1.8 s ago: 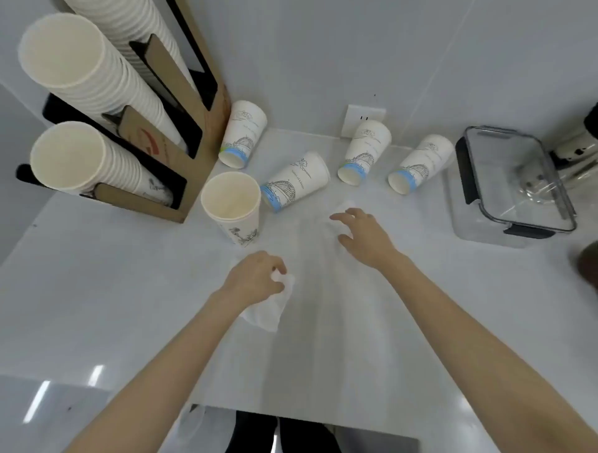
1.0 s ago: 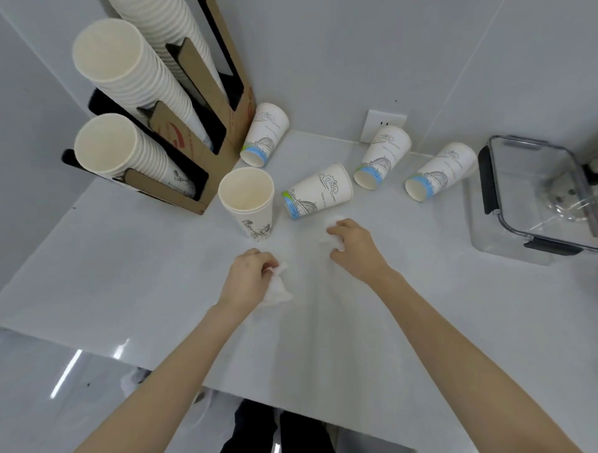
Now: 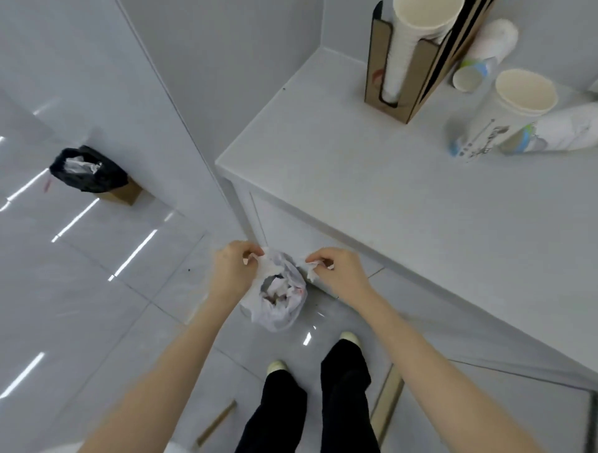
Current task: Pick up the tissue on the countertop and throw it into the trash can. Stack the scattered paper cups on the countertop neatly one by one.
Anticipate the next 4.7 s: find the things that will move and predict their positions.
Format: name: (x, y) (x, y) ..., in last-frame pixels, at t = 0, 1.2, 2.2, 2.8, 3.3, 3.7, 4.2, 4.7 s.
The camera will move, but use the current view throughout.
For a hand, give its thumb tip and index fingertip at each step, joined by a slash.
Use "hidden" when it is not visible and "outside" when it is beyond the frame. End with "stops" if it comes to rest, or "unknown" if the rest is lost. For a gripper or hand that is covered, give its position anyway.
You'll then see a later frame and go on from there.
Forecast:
large white tissue: (256, 276) (268, 279) hidden hidden hidden hidden hidden hidden
white printed paper cup: (505, 114) (505, 114) (505, 114) (514, 105) (507, 110) (507, 107) (507, 90) (490, 75)
white printed paper cup: (559, 131) (559, 131) (559, 131) (562, 125) outside outside (530, 60) (509, 45)
left hand: (247, 258)/(258, 254) (266, 278)/(259, 260) (559, 118)/(551, 52) (541, 124)/(521, 63) (530, 127)/(512, 73) (541, 120)/(526, 70) (533, 96)/(525, 41) (521, 73)/(500, 22)
right hand: (321, 266)/(306, 262) (282, 276)/(285, 256) outside (567, 111)/(555, 140) outside (579, 53)/outside (592, 38)/(568, 45) (489, 33)/(475, 71)

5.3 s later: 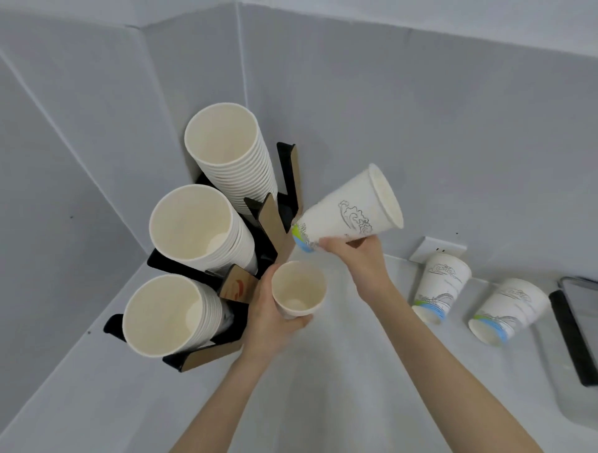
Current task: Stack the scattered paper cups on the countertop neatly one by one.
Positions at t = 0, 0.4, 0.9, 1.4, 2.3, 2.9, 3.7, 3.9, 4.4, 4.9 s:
white printed paper cup: (298, 306) (296, 309) (343, 311) (401, 302) (406, 305) (460, 312) (463, 313) (460, 315) (460, 316) (448, 329)
white printed paper cup: (349, 211) (300, 282) (345, 283) (401, 283) hidden hidden hidden hidden hidden hidden
white printed paper cup: (440, 289) (440, 289) (440, 289) (442, 285) (416, 276) (469, 292) (472, 292) (463, 293) hidden hidden
white printed paper cup: (508, 311) (508, 311) (508, 311) (508, 311) (508, 311) (507, 311) (567, 253) (522, 259) (474, 287) (455, 288)
left hand: (314, 319)/(288, 266) (317, 319)/(277, 260) (363, 320)/(325, 256) (419, 317)/(388, 257) (422, 316)/(408, 260) (469, 330)/(464, 270) (472, 331)/(463, 265) (475, 330)/(459, 266) (476, 326)/(469, 268) (471, 338)/(448, 257)
right hand: (318, 245)/(326, 221) (293, 318)/(326, 251) (384, 275)/(381, 265) (433, 281)/(460, 291) (410, 315)/(440, 269) (510, 306)/(531, 318) (534, 274)/outside (500, 290)/(579, 242) (467, 313)/(528, 270) (503, 298)/(496, 274)

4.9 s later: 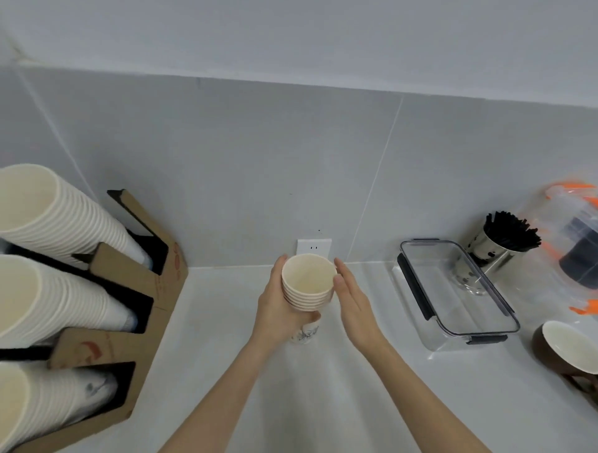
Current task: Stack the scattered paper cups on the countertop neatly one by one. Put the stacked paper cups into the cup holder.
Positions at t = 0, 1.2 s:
white printed paper cup: (306, 315) outside
white printed paper cup: (308, 277) outside
left hand: (324, 315)/(293, 254) outside
right hand: (334, 274)/(333, 256) outside

